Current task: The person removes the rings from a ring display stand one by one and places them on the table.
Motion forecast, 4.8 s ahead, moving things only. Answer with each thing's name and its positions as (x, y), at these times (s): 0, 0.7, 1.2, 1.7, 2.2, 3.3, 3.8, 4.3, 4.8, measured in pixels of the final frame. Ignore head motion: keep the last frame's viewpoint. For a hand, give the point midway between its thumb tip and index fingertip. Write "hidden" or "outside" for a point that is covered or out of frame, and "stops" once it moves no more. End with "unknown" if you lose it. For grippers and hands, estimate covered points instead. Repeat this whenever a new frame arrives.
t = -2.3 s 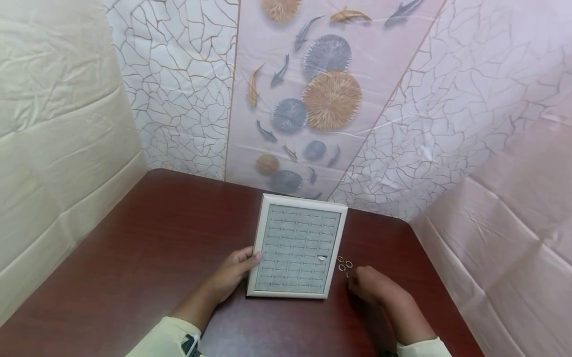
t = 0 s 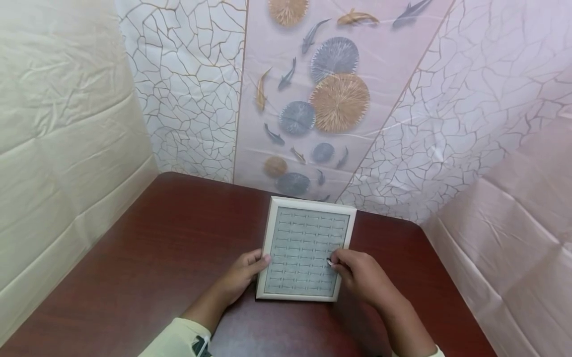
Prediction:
silver ring: (331, 262) (333, 268) (344, 270) (359, 275) (368, 286) (362, 301) stops
right hand: (338, 266) (341, 273) (351, 274) (364, 279) (373, 289) (367, 303) (367, 297) (354, 282) (350, 268)

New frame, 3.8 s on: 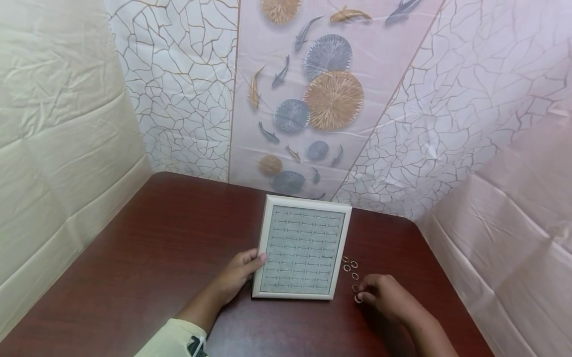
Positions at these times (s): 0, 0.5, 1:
right hand: (362, 294) (350, 279) (345, 266)

